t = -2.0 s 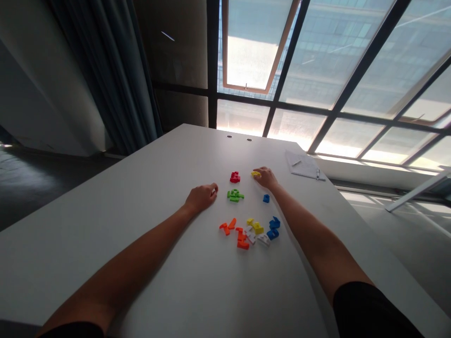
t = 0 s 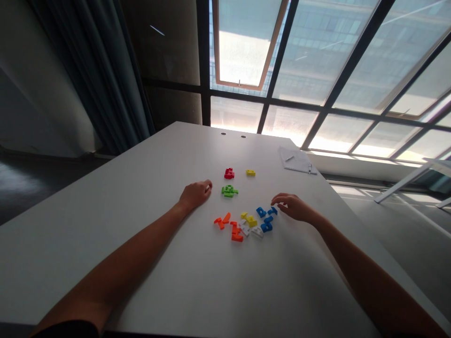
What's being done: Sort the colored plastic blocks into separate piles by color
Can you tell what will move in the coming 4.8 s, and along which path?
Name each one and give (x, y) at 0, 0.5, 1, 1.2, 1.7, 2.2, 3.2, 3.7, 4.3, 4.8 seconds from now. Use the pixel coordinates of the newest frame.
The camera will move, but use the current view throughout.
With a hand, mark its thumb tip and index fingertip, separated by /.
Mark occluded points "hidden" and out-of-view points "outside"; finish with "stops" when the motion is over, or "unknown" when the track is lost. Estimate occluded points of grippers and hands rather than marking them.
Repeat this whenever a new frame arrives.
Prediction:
blue block: (261, 212) (261, 212) (261, 212) (261, 212) (261, 212) (261, 212) (272, 176) stops
small blue block: (273, 210) (272, 200) (273, 196) (273, 189) (272, 174) stops
narrow blue block: (268, 220) (268, 220) (268, 220) (268, 220) (268, 220) (268, 220) (268, 220) (268, 220) (268, 219) (276, 193)
right hand: (275, 206)/(271, 208) (275, 198)/(273, 199) (275, 199)/(273, 200) (275, 198)/(273, 194) (270, 181)/(273, 173) (268, 203)/(263, 198) (273, 182)/(271, 175) (274, 180)/(274, 173) (270, 218)/(266, 217) (281, 194)/(278, 191)

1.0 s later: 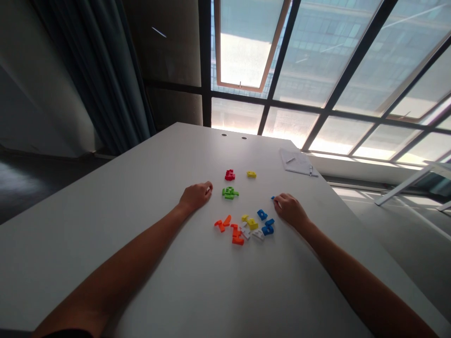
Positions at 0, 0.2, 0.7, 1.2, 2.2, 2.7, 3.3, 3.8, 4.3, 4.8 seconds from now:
blue block: (262, 214) (262, 214) (262, 214) (262, 214) (272, 178) stops
small blue block: (273, 198) (274, 191) (273, 176) stops
narrow blue block: (270, 223) (270, 223) (270, 223) (270, 223) (270, 223) (270, 223) (269, 222) (277, 195) (280, 196) (281, 181)
right hand: (276, 201)/(273, 202) (276, 200)/(273, 196) (271, 183)/(274, 175) (268, 205)/(264, 200) (273, 184)/(272, 177) (275, 182)/(274, 175) (271, 221)/(266, 219) (282, 197)/(279, 193) (279, 196)/(276, 194) (284, 183)/(280, 180)

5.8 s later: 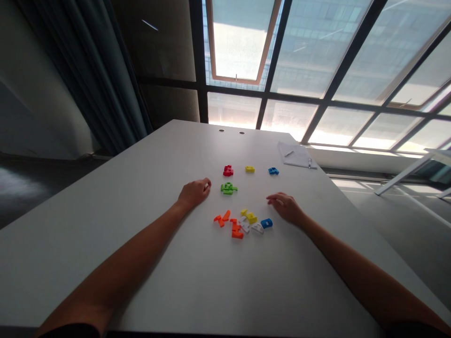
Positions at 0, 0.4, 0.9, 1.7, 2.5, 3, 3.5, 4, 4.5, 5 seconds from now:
wide blue block: (266, 223) (266, 223) (278, 185) (275, 174) stops
yellow block: (252, 218) (252, 218) (252, 218) (252, 218) (252, 218) (251, 217) (262, 187) (257, 173) stops
right hand: (272, 199)/(268, 199) (266, 224)/(261, 220) (279, 186)/(276, 185) (276, 177)/(273, 168) (274, 176)/(270, 170) (255, 218)/(251, 219) (264, 187)/(260, 186) (261, 175)/(257, 170) stops

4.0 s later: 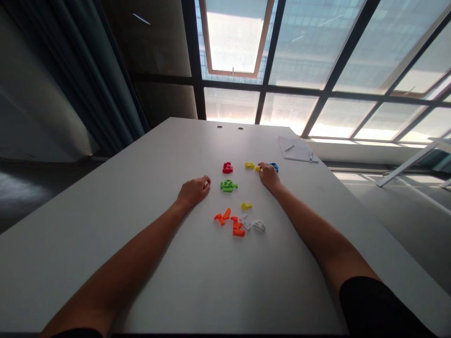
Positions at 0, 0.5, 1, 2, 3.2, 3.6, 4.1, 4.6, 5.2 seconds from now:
long yellow block: (246, 206) (246, 206) (246, 206) (244, 203) (246, 168) stops
small white block: (244, 219) (244, 219) (244, 219) (244, 219) (244, 219) (244, 219) (243, 216) (269, 190) (272, 188)
right hand: (262, 170)/(258, 166) (259, 170)/(257, 161) (259, 171)/(258, 162) (249, 207)/(247, 201) (247, 176)/(245, 171) (254, 175)/(251, 177) (247, 217)/(242, 215) (271, 187)/(269, 186) (274, 189)/(274, 186)

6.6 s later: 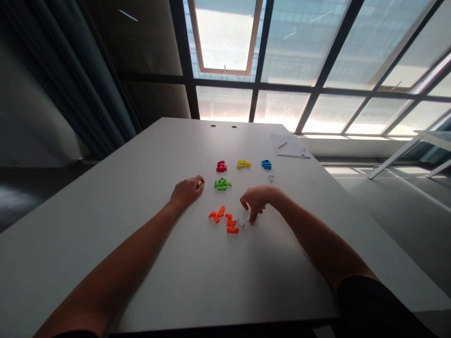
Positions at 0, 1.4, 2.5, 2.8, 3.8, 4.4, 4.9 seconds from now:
wide white block: (252, 221) (276, 179) (274, 179) (274, 180) hidden hidden hidden
white block: (240, 223) (240, 223) (240, 223) (240, 223) (240, 223) (255, 190) (272, 177)
right hand: (254, 228)/(249, 210) (273, 175)/(274, 175) (268, 178)/(268, 172) (270, 179)/(269, 174) (252, 191)/(252, 187) (257, 197)/(255, 194) (268, 182)/(266, 172)

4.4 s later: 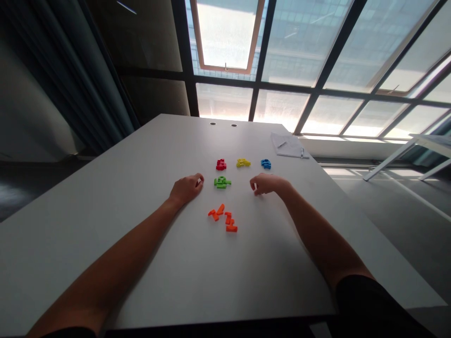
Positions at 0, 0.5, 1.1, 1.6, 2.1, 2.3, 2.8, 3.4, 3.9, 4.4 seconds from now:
white block: (254, 189) (272, 176) (272, 178) (272, 178) hidden hidden hidden (272, 180) stops
orange block: (229, 216) (229, 216) (229, 216) (229, 216) (229, 216) (229, 216) (229, 216) (243, 198) (250, 177) (249, 178)
right hand: (257, 196)/(254, 192) (268, 181)/(266, 171) (268, 184)/(266, 174) (269, 182)/(266, 175) (267, 179)/(266, 173) (267, 178)/(266, 173) (245, 194)/(242, 190) (244, 196)/(244, 196) (252, 175)/(249, 176) (229, 198)/(224, 200)

